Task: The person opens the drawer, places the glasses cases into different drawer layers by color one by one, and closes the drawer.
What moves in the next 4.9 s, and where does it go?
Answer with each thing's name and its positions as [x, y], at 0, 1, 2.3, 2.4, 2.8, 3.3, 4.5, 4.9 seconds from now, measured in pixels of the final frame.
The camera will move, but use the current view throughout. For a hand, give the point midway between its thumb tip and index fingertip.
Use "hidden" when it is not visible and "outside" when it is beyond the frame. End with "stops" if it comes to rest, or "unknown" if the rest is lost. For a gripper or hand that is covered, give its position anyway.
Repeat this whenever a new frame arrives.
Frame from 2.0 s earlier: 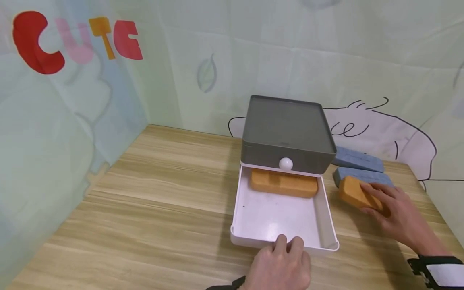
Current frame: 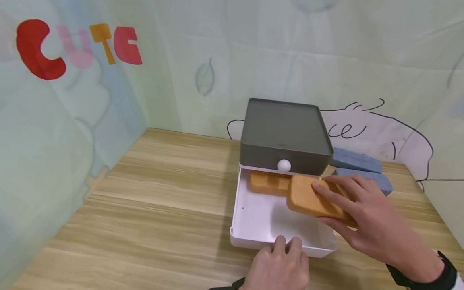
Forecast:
orange glasses case: [323, 199] [285, 203] [281, 211] [281, 211] [285, 206] stops
left hand: [286, 256] [288, 260] [288, 258] [287, 257] [286, 256] [287, 254] [285, 245] [283, 240]
right hand: [305, 203] [265, 209] [263, 216] [264, 213] [299, 173] [309, 155] stops

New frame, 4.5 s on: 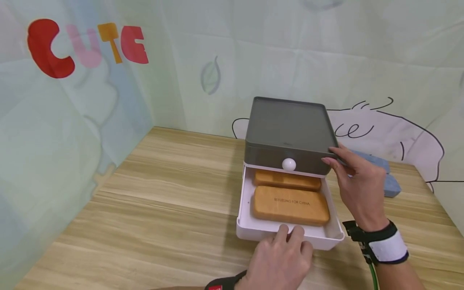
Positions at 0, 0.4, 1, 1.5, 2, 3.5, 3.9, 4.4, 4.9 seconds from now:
white drawer: [289, 213] [288, 210] [287, 205] [286, 202] [286, 199] [285, 185] [284, 182] [284, 177] [284, 177]
left hand: [289, 244] [288, 239] [284, 233] [280, 228] [278, 219] [273, 194] [273, 190] stops

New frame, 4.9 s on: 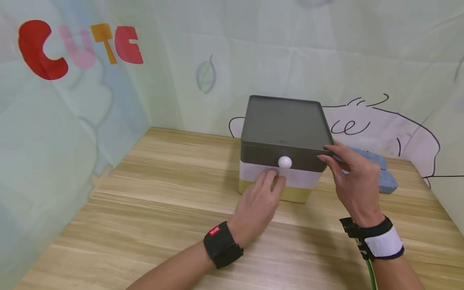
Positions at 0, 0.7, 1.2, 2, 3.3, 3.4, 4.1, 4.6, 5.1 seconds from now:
yellow-green drawer: [280, 193] [275, 191] [274, 191] [275, 193] [275, 199] [276, 200] [276, 204] [277, 208] [277, 212]
left hand: [269, 185] [265, 198] [266, 198] [266, 196] [267, 210] [267, 211] [267, 222] [267, 230] [267, 240]

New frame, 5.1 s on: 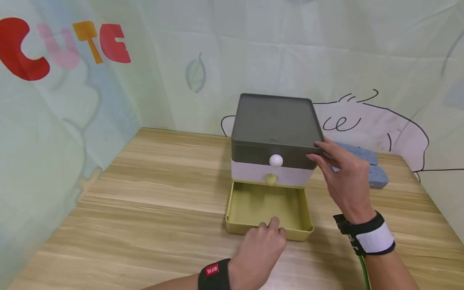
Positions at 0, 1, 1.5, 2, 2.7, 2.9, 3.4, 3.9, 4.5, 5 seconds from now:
yellow-green drawer: [269, 211] [269, 218] stops
blue glasses case: [372, 176] [372, 176] [372, 176] [372, 176] [372, 176] [372, 176] [351, 177] [351, 178] [353, 177] [355, 172]
left hand: [260, 240] [264, 256] stops
right hand: [304, 150] [304, 149] [309, 146] [327, 152] [333, 170] [336, 173] [340, 176] [344, 176] [346, 174] [352, 170]

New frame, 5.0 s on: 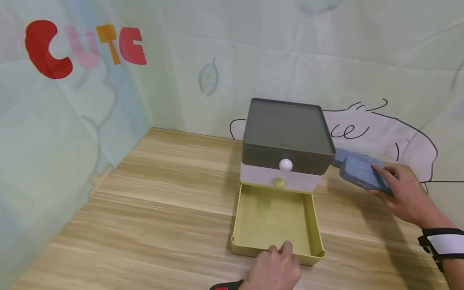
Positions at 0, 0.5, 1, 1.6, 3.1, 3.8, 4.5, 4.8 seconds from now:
blue glasses case: [370, 176] [373, 177] [372, 185] [354, 197] [277, 208] stops
right hand: [359, 177] [363, 177] [361, 187] [340, 200] [265, 212] [265, 214] [267, 216] [267, 218]

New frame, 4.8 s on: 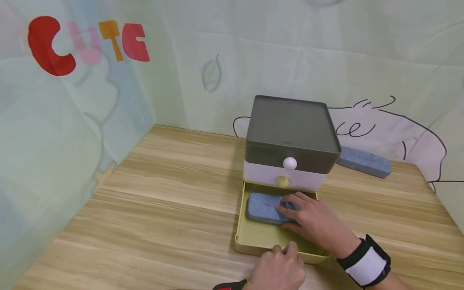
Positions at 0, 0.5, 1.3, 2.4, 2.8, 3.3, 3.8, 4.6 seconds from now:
blue glasses case: [280, 209] [279, 206] [279, 197] stops
right hand: [270, 217] [271, 213] [273, 202] [293, 202] [317, 193] [330, 177] [335, 163] [348, 161]

